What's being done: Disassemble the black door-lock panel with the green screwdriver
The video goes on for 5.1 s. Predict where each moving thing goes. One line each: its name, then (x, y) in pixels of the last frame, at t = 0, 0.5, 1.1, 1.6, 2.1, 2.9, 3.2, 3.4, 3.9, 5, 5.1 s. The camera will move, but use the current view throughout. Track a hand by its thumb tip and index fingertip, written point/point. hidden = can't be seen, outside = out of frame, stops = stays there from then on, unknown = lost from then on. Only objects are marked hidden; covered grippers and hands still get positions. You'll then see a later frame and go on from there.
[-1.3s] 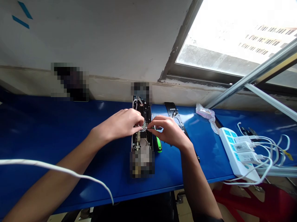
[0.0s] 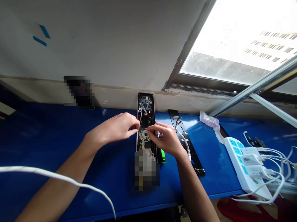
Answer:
thin white lock wire: (137, 141) (137, 134) (136, 135) (136, 138) (135, 138) (135, 138) (135, 136) (133, 139) (127, 143) (132, 144) (132, 144)
left hand: (137, 130)/(136, 134) (138, 117)/(135, 113) (139, 126)/(137, 118) (137, 130)/(135, 123) (136, 121)/(133, 116) (139, 123)/(135, 116) (138, 124)/(131, 126) (139, 126)/(131, 134) (131, 128)/(125, 133) (137, 114)/(134, 115) (138, 113)/(136, 110)
right hand: (150, 131)/(146, 133) (145, 113)/(142, 112) (154, 113)/(152, 113) (150, 116)/(147, 117) (139, 115)/(135, 112) (140, 113)/(135, 114) (138, 112)/(134, 112) (138, 114)/(134, 111) (136, 117)/(132, 116) (149, 115)/(144, 114) (146, 117)/(141, 115)

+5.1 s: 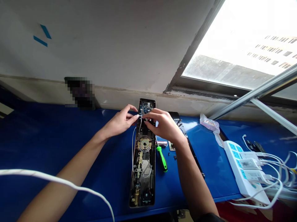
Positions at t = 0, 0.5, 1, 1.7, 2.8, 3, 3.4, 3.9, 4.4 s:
left hand: (140, 117)/(137, 113) (139, 119)/(135, 114) (138, 117)/(133, 114) (131, 106)/(131, 102) (143, 120)/(144, 109) (143, 120)/(144, 110) (143, 120)/(143, 107) (145, 126)/(149, 109) (146, 130)/(150, 111)
right hand: (148, 121)/(143, 119) (140, 122)/(138, 123) (139, 123)/(137, 125) (139, 125)/(130, 122) (146, 121)/(145, 122) (146, 121)/(145, 121) (148, 116)/(147, 114) (156, 131)/(154, 129) (156, 129)/(153, 126)

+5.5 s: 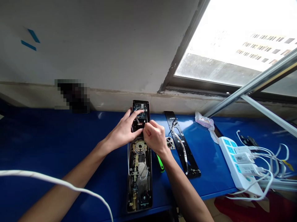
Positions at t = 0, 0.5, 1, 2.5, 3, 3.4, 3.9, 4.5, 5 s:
green and black screwdriver: (158, 158) (158, 158) (158, 158) (172, 134) (174, 131) (173, 135) (172, 140) (174, 146) (169, 154)
left hand: (142, 128)/(144, 111) (142, 128)/(144, 112) (141, 127)/(143, 111) (134, 131)/(142, 110) (134, 136)/(142, 119) (135, 137)/(142, 123) (135, 139)/(142, 124) (137, 144)/(144, 129) (138, 138)/(141, 124)
right hand: (145, 127)/(148, 135) (140, 128)/(142, 126) (145, 128)/(149, 134) (172, 137)/(171, 133) (171, 126)/(175, 115) (166, 130)/(170, 123) (166, 134)/(169, 126) (167, 138)/(170, 130) (169, 132)/(172, 132)

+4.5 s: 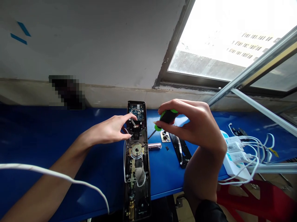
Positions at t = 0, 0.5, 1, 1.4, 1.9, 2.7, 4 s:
green and black screwdriver: (161, 124) (155, 125) (148, 123) (154, 120) (150, 126) (146, 133) (152, 128)
left hand: (132, 136)/(139, 122) (132, 130)/(135, 117) (137, 141)/(143, 136) (134, 136)/(139, 123) (135, 131)/(137, 110) (133, 135)/(140, 114) (132, 135)/(139, 116)
right hand: (159, 124)/(161, 117) (160, 118)/(162, 116) (151, 119)/(153, 119) (141, 116)/(156, 119) (138, 124)/(151, 124) (151, 129)/(141, 124) (150, 126)/(145, 112)

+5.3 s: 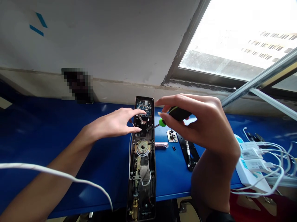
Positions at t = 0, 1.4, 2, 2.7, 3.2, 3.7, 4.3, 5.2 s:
green and black screwdriver: (167, 120) (175, 115) (207, 119) (209, 124) (211, 119) (179, 107) (147, 113) (146, 116)
small black screw: hidden (148, 128) (159, 128) (173, 129) (166, 136) (166, 136) hidden hidden
left hand: (141, 129)/(146, 113) (146, 131)/(150, 116) (158, 128)/(158, 132) (163, 133)/(164, 137) (163, 131)/(166, 132) (133, 130)/(139, 128) (130, 136)/(139, 131) (130, 137)/(140, 131)
right hand: (166, 118)/(156, 106) (180, 113)/(169, 98) (210, 117)/(204, 97) (209, 122)/(199, 105) (210, 118)/(202, 103) (181, 104)/(185, 88) (149, 111)/(145, 99) (148, 111)/(144, 101)

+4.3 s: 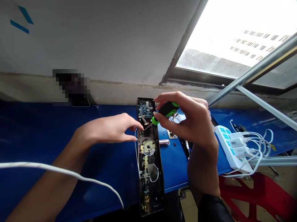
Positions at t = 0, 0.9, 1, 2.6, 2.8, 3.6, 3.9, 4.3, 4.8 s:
green and black screwdriver: (158, 117) (157, 120) (157, 120) (156, 123) (157, 124) (160, 124) (161, 122) (159, 124) (160, 125)
right hand: (160, 115)/(156, 104) (159, 116)/(155, 106) (158, 115)/(155, 106) (156, 120)/(148, 111) (158, 125)/(148, 112) (163, 123)/(152, 108) (155, 124)/(153, 113) (159, 121)/(153, 111) (162, 123)/(151, 110)

